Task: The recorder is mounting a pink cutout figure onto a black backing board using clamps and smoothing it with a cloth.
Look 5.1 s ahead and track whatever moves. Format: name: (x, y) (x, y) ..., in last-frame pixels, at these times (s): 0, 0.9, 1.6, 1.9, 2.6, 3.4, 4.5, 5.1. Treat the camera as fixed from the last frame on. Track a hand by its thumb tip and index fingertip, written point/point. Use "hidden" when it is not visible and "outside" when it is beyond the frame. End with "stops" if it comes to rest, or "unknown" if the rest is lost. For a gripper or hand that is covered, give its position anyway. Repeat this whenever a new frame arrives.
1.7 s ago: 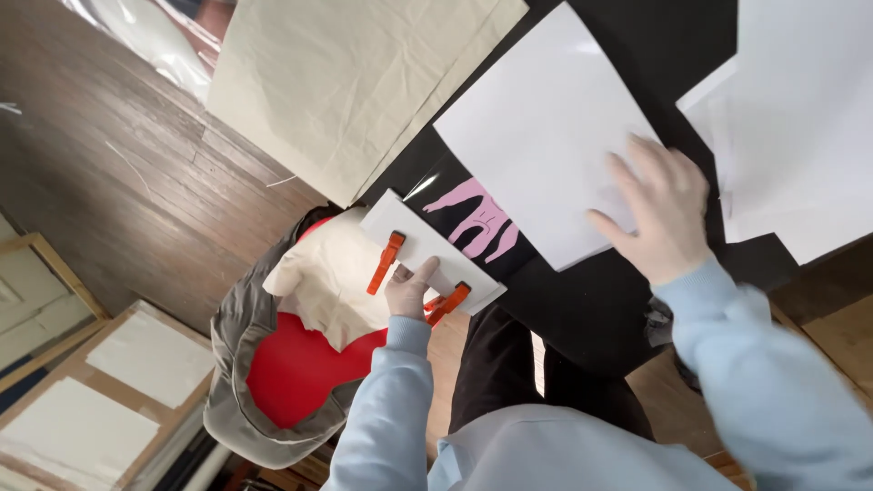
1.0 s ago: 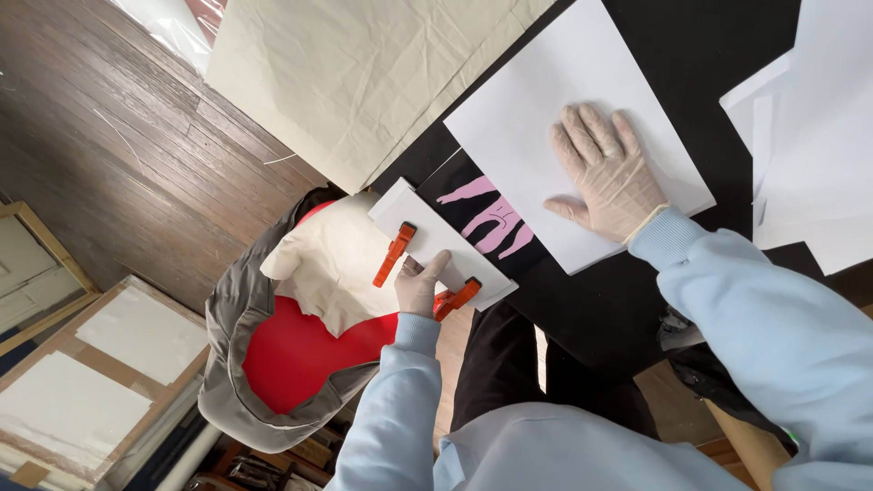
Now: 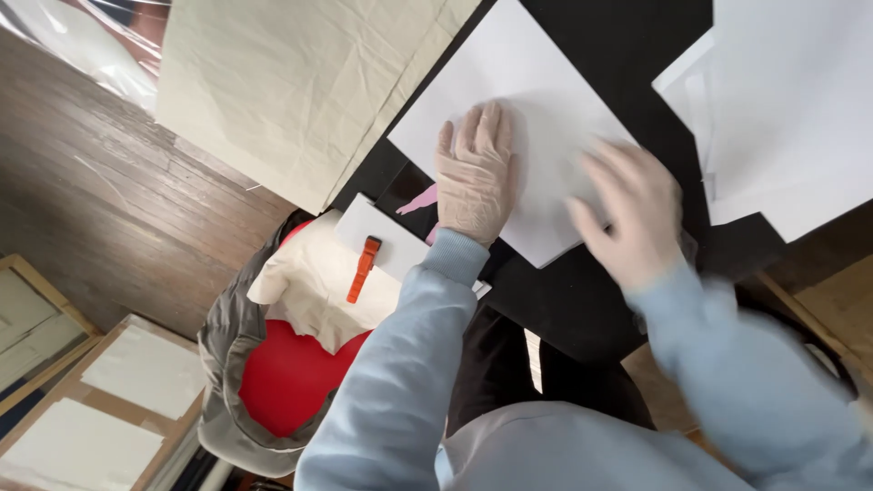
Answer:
white paper sheet: (518, 130) (511, 131) (511, 146) (521, 146) (520, 148) (510, 148) (574, 147) (556, 156)
gray cloth: (624, 268) (573, 173) (515, 83) (557, 114) (601, 215) (571, 132) (714, 273) (714, 273)
black board with pink figure: (417, 202) (417, 202) (417, 202) (417, 202) (417, 202) (417, 202) (417, 202) (472, 218)
white rectangular board: (391, 243) (391, 243) (391, 243) (391, 243) (391, 243) (391, 243) (391, 243) (424, 260)
left hand: (507, 162)/(502, 109) (499, 164)/(494, 121) (508, 174)/(481, 137) (499, 165)/(478, 136) (497, 170)/(479, 139) (497, 171)/(476, 140) (461, 103)/(433, 58) (415, 293)/(409, 281)
right hand: (571, 203)/(585, 155) (552, 200)/(526, 177) (489, 109)/(465, 97) (526, 149)/(501, 135) (617, 242)/(588, 226) (543, 165)/(512, 149) (558, 279)/(593, 223) (595, 270)/(594, 241)

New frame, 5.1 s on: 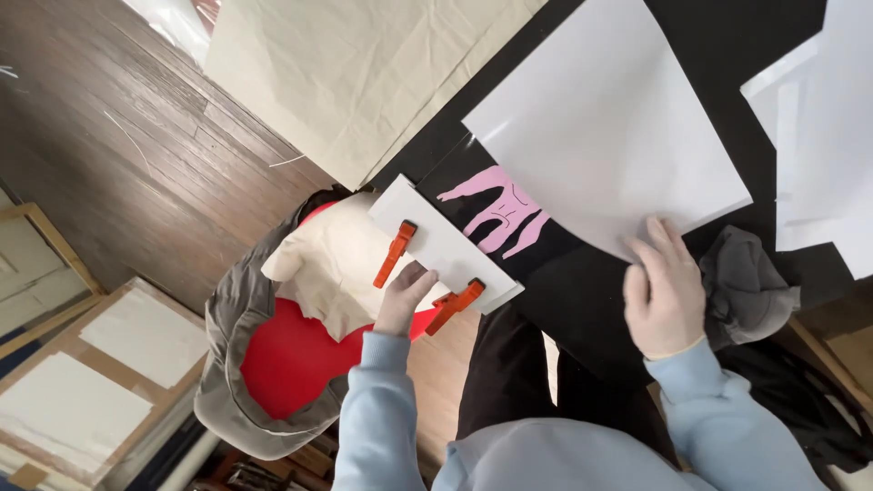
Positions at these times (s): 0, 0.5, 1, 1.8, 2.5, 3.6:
white paper sheet: (607, 130) (733, 131) outside (765, 137) hidden hidden
black board with pink figure: (499, 207) (531, 181) (526, 187) (525, 189) (559, 184) (574, 183)
white rectangular board: (445, 244) (450, 242) (450, 242) (444, 242) (458, 242) (473, 240)
left hand: (432, 274)/(427, 262) (447, 266)/(446, 257) (447, 265)/(445, 254) (437, 268)/(432, 252) (443, 269)/(447, 261) (457, 266)/(457, 253)

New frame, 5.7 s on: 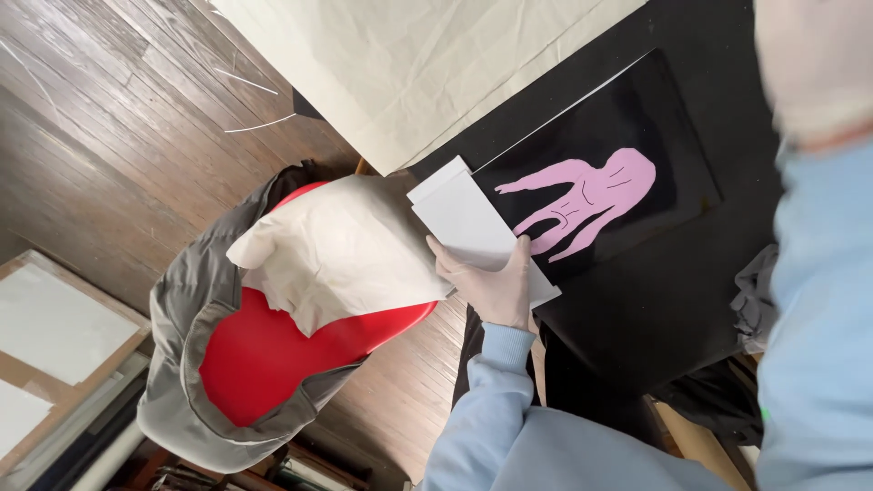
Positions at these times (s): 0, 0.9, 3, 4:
black board with pink figure: (589, 191) (558, 206) (603, 197) (591, 186)
white rectangular board: (477, 232) (765, 86) hidden hidden
white support board: (439, 176) (420, 196) hidden hidden
left hand: (529, 239)/(426, 239) (443, 282)/(459, 259) (511, 252)/(475, 239) (495, 276)/(463, 247)
right hand: (773, 60)/(769, 53) (792, 140)/(806, 96) unknown

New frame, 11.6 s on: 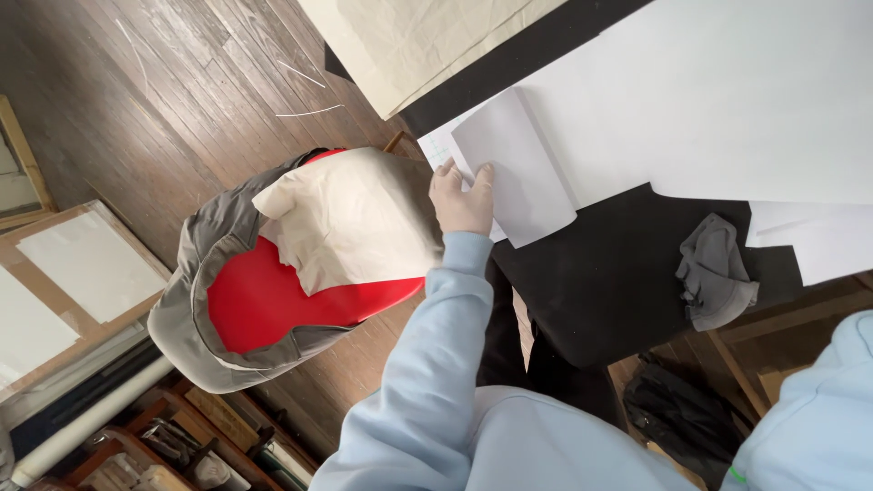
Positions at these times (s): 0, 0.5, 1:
left hand: (488, 168)/(475, 162) (462, 177)/(449, 175) (437, 186)/(441, 185)

